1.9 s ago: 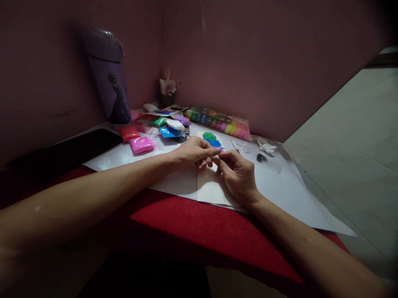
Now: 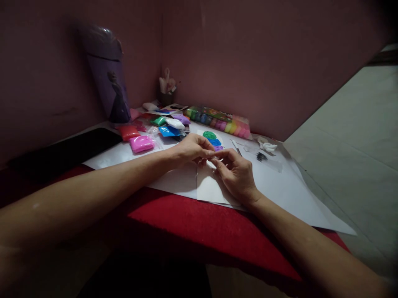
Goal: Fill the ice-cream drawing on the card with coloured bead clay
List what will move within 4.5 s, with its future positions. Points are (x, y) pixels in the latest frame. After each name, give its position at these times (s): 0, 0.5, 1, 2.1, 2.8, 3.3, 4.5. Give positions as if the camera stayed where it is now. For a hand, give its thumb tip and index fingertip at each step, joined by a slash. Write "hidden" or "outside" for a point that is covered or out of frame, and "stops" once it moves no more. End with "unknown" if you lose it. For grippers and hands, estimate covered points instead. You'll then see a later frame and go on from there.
left hand: (216, 154)/(216, 156) (217, 158)/(215, 158) (223, 156)/(215, 161) (223, 156)/(212, 164) (221, 157)/(213, 164) (223, 159)/(213, 164) (217, 159)/(212, 163)

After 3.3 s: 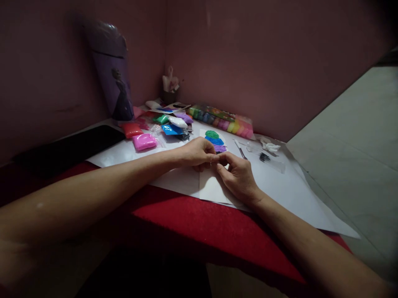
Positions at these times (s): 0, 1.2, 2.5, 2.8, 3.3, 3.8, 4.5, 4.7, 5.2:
left hand: (226, 158)/(216, 163) (220, 159)/(215, 162) stops

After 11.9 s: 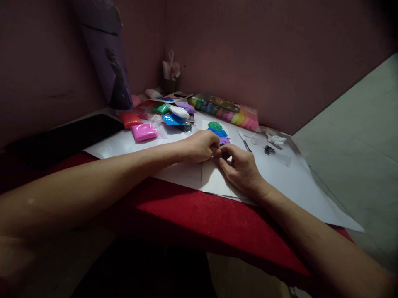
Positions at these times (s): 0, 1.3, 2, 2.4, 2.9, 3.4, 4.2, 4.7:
left hand: (218, 153)/(216, 156) (218, 153)/(215, 156) (217, 152)/(216, 156) (222, 151)/(219, 156) (217, 139)/(217, 143) (224, 144)/(225, 147) (223, 147)/(224, 146) (222, 139)/(220, 140)
right hand: (220, 158)/(216, 156) (219, 157)/(216, 156) (220, 158)/(216, 156) (220, 156)/(216, 154) (222, 146)/(225, 148) (226, 144)/(223, 145) (222, 146)/(225, 148) (227, 141)/(228, 143)

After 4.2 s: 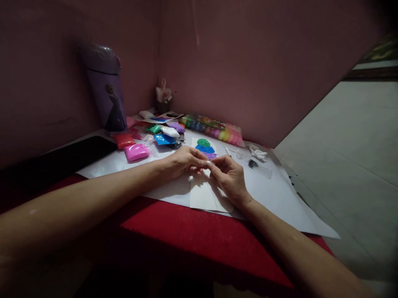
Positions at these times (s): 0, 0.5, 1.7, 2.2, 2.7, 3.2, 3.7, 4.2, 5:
small white clay piece: (208, 161) (209, 159) (206, 149) (205, 147) (202, 145) (203, 145) (200, 144) (202, 143) (210, 158)
left hand: (210, 164)/(210, 164) (209, 157)/(207, 158) (208, 149)/(205, 152) (208, 148)/(206, 151) (205, 146)/(202, 151) (205, 146)/(202, 150) (205, 144)/(202, 146) (207, 141)/(204, 150) (212, 160)/(210, 157)
right hand: (208, 163)/(211, 165) (212, 159)/(214, 161) (215, 165)/(209, 158) (216, 166)/(207, 158) (215, 167)/(206, 158) (215, 167)/(206, 157) (217, 163)/(212, 158) (215, 160)/(215, 160) (212, 162)/(214, 164)

